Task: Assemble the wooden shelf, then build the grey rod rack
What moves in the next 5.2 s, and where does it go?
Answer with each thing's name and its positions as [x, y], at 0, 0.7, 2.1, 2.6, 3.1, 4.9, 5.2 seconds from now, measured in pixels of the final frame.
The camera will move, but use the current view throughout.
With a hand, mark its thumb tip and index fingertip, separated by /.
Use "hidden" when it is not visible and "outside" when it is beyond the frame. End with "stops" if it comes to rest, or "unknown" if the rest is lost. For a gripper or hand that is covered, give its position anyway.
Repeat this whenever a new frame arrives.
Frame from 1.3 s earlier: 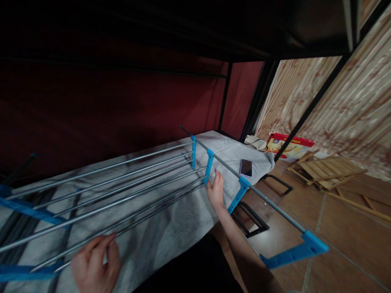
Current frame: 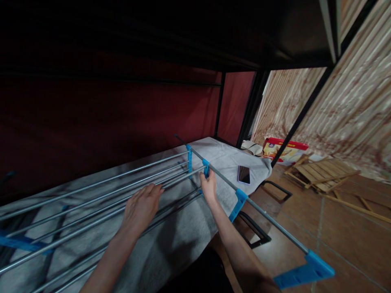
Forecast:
grey rod rack with blue connectors: [153, 197] [152, 198] [127, 223] [140, 218] [137, 217] [139, 207] [124, 222]
left hand: [162, 192]/[162, 189] [161, 194]/[162, 189] [133, 215]/[124, 216] [133, 215]/[125, 216] [133, 214]/[124, 218] [99, 230]/[87, 237] [100, 229]/[90, 235]

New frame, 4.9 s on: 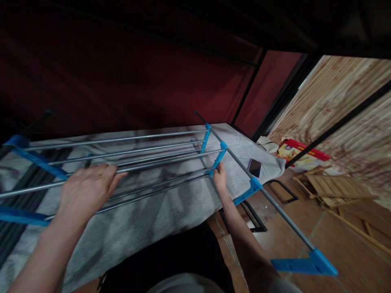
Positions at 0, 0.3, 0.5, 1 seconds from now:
grey rod rack with blue connectors: [156, 169] [144, 177] [138, 182] [144, 180]
left hand: [124, 178]/[112, 181] [124, 178]/[115, 180] [123, 178]/[114, 180] [106, 187]/[104, 181]

